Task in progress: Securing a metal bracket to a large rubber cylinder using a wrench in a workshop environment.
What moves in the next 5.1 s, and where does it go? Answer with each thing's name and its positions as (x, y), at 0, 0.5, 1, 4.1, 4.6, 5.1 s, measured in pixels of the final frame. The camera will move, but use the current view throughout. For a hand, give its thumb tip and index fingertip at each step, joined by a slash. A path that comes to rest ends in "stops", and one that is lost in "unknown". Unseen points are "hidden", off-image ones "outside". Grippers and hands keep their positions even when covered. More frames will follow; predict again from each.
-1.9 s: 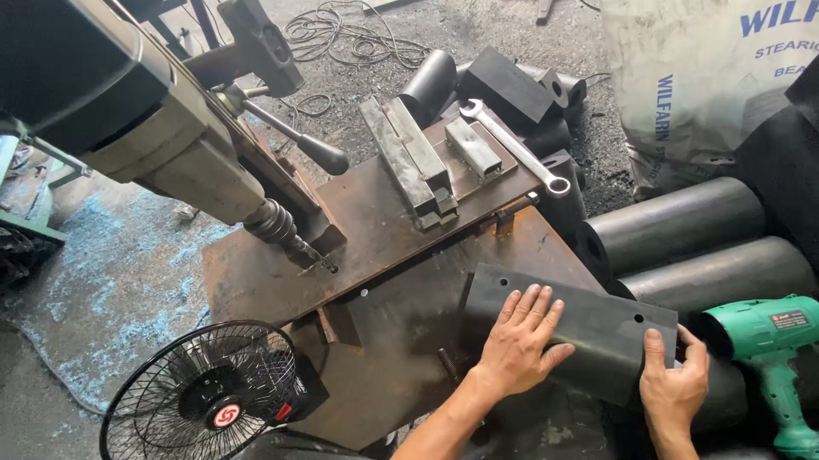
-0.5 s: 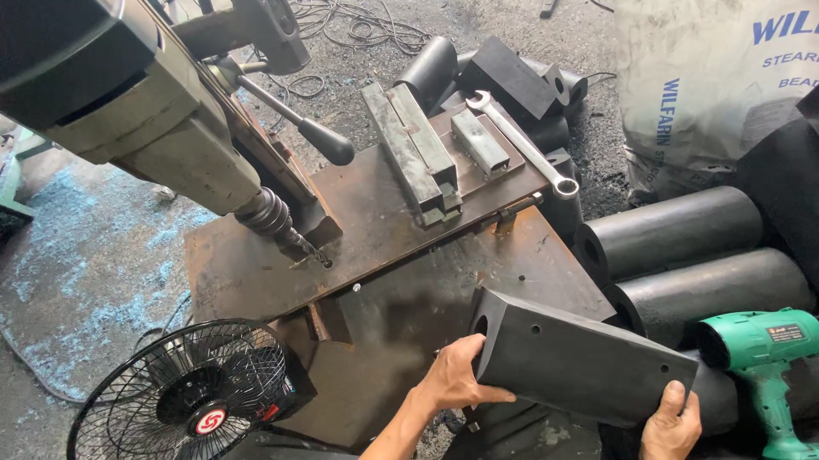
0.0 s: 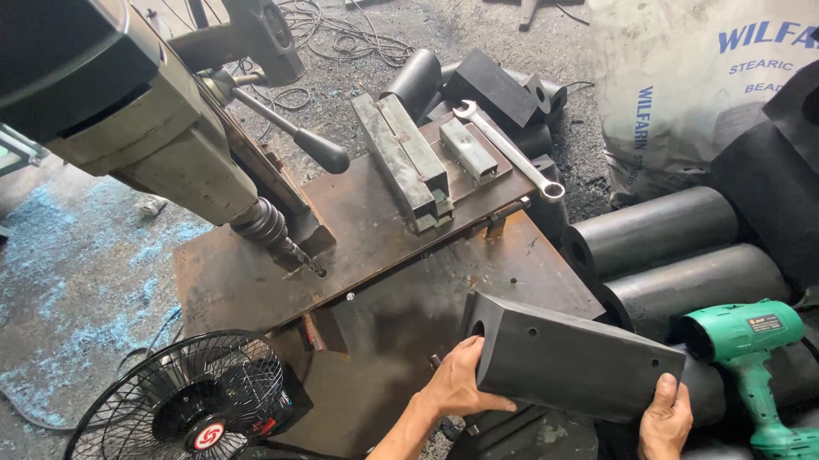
black rubber cylinder with drilled holes: (572, 359) (581, 404) (439, 425) (194, 441) (196, 446) (183, 433)
left hand: (512, 410)/(505, 349) outside/(500, 424) unknown
right hand: (668, 375)/(661, 380) (700, 391)/(679, 391) (511, 359)/(498, 340) unknown

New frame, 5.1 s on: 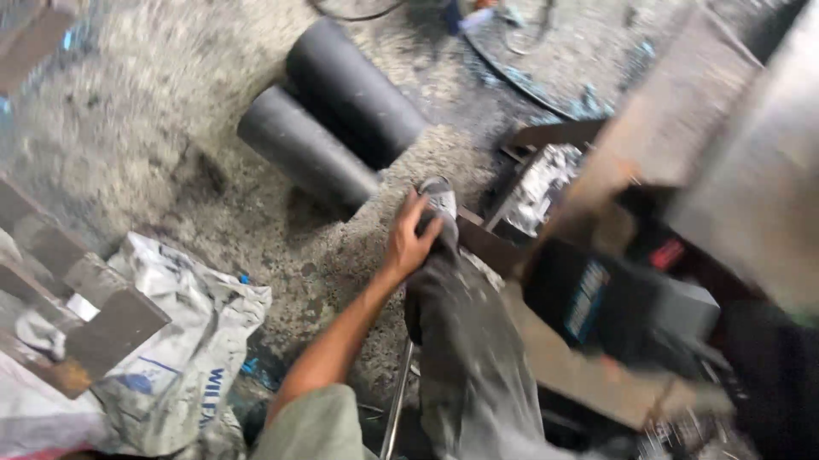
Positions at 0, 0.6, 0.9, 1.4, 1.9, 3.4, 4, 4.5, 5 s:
left hand: (432, 216)/(420, 198) (594, 402)/(599, 360) (608, 399)/(611, 359) outside outside outside outside outside outside/(719, 458)
right hand: outside/(709, 448) outside outside outside outside outside outside outside outside

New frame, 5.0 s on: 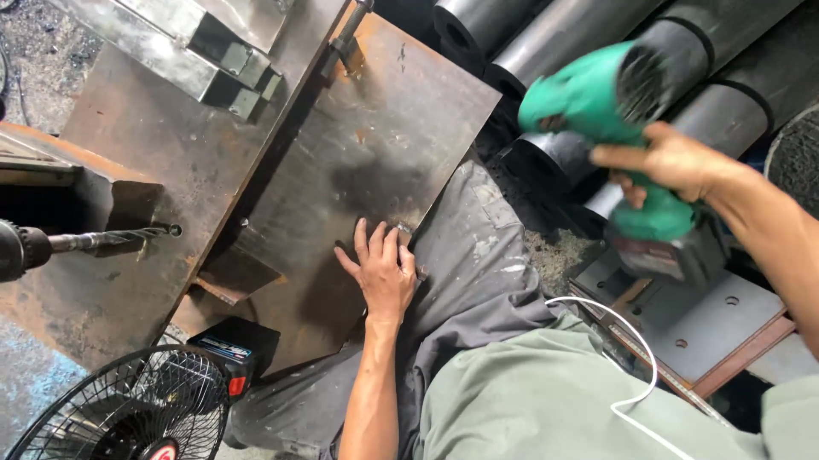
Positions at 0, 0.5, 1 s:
green cordless blower: (612, 118) (554, 248) (502, 237)
left hand: (403, 249)/(395, 232) (409, 259)/(393, 237) (420, 252)/(415, 227)
right hand: (597, 163)/(607, 167) (584, 299)/(583, 283) (528, 257)/(529, 239)

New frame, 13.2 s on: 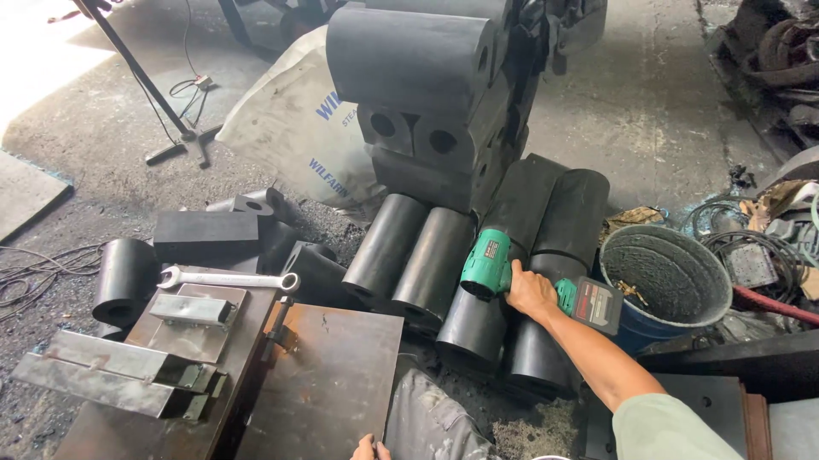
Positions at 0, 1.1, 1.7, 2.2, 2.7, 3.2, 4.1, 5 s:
green cordless blower: (499, 268) (500, 273) (500, 275) (501, 272) (502, 274) (511, 252) (511, 258) (514, 281)
left hand: (377, 436)/(367, 430) (390, 445)/(379, 432) (390, 447)/(382, 437) (388, 445)/(382, 441) (388, 446)/(381, 439) (377, 439)/(372, 442) outside unknown
right hand: (505, 294)/(518, 268) (511, 300)/(522, 276) (511, 302)/(523, 279) (509, 299)/(523, 277) (512, 301)/(525, 278) (517, 283)/(537, 262) (518, 287)/(540, 267) (522, 307)/(537, 284)

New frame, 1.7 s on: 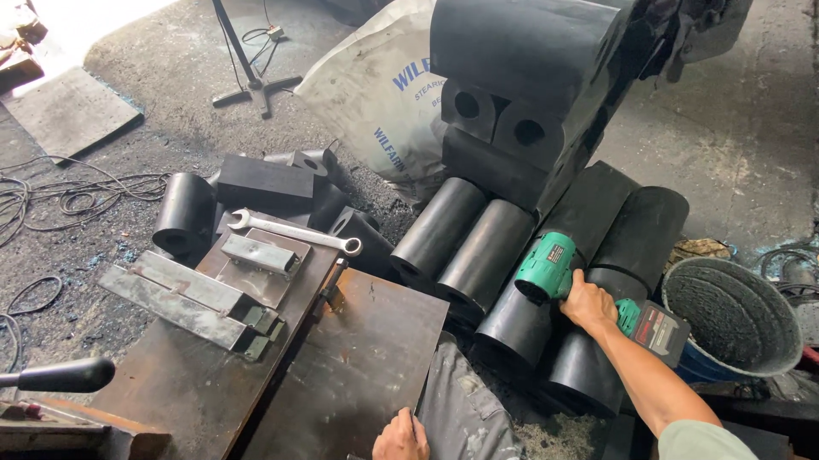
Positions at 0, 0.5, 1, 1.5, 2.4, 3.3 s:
green cordless blower: (554, 272) (556, 270) (556, 272) (569, 251) (569, 257) (567, 281)
left hand: (415, 421)/(408, 410) (414, 418)/(409, 413) (415, 419)/(409, 412) (412, 410)/(407, 413) outside unknown
right hand: (561, 301)/(578, 280) (560, 298)/(579, 279) (563, 301)/(580, 280) (570, 284)/(596, 266) (571, 288)/(599, 272) (571, 309)/(592, 289)

